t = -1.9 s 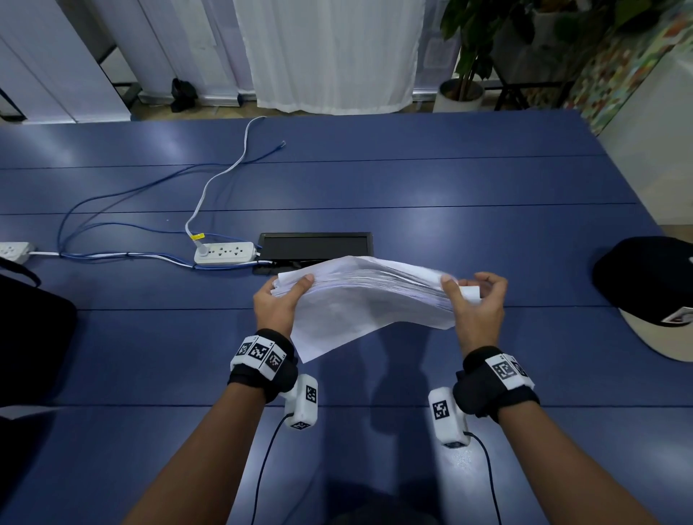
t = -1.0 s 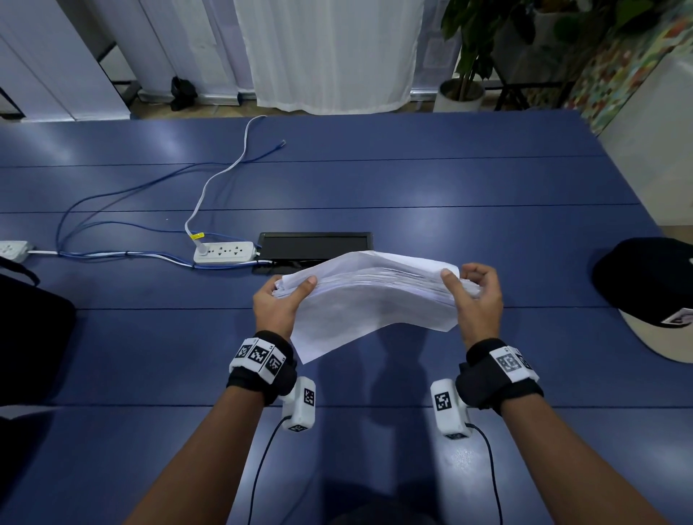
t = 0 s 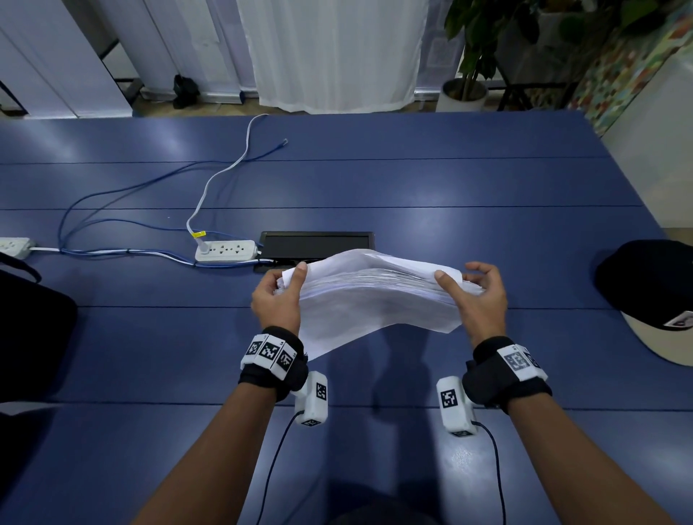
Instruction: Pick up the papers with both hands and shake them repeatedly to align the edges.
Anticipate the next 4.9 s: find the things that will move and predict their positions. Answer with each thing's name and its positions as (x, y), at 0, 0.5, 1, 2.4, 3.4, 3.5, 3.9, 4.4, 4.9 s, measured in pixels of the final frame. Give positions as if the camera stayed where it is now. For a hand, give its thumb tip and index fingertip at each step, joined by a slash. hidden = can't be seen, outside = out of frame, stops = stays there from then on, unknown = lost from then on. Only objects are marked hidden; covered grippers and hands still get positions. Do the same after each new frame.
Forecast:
stack of white papers: (375, 293) (371, 291) (381, 302) stops
left hand: (302, 264)/(298, 277) (289, 269)/(295, 266) (286, 275)/(295, 275) (314, 305)/(310, 286) (319, 287)/(311, 286) (322, 285)/(311, 286) (308, 270)/(304, 297) (309, 280)/(310, 284) (309, 278)/(307, 283)
right hand: (439, 272)/(465, 265) (434, 303)/(449, 263) (445, 303)/(461, 276) (450, 294)/(462, 274) (473, 274)/(477, 288) (464, 268)/(471, 291) (463, 278)/(467, 290) (446, 289)/(457, 287) (466, 284)/(461, 281)

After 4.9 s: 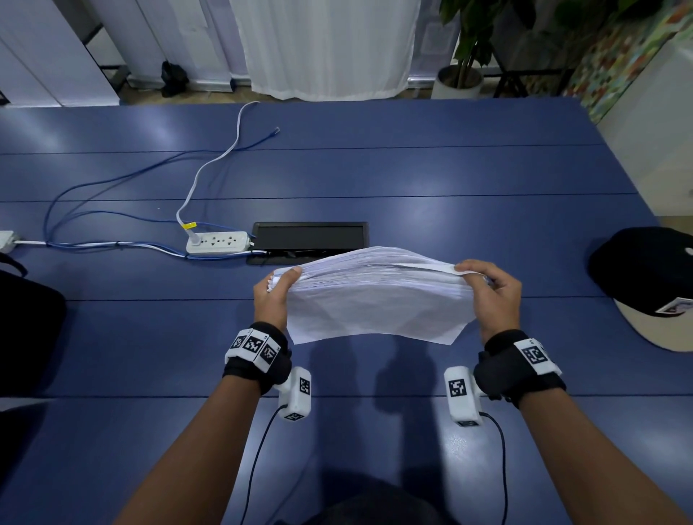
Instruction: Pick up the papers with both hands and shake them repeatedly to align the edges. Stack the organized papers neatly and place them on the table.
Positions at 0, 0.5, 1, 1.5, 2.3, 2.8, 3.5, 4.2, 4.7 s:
stack of white papers: (377, 293) (377, 294) (376, 296) (379, 293) (370, 297) (364, 289) (336, 242) (346, 298) (254, 320)
left hand: (302, 269)/(300, 274) (304, 263)/(302, 278) (306, 270)/(301, 275) (320, 297)/(304, 278) (309, 307)/(295, 283) (316, 294)/(314, 275) (297, 233)/(276, 205) (307, 311)/(298, 298) (206, 343)/(206, 328)
right hand: (460, 273)/(456, 270) (462, 265)/(460, 274) (450, 267)/(462, 270) (442, 321)/(461, 268) (422, 319)/(435, 295) (398, 289)/(418, 212) (375, 253)/(384, 249) (366, 312)/(378, 304) (287, 337)/(292, 323)

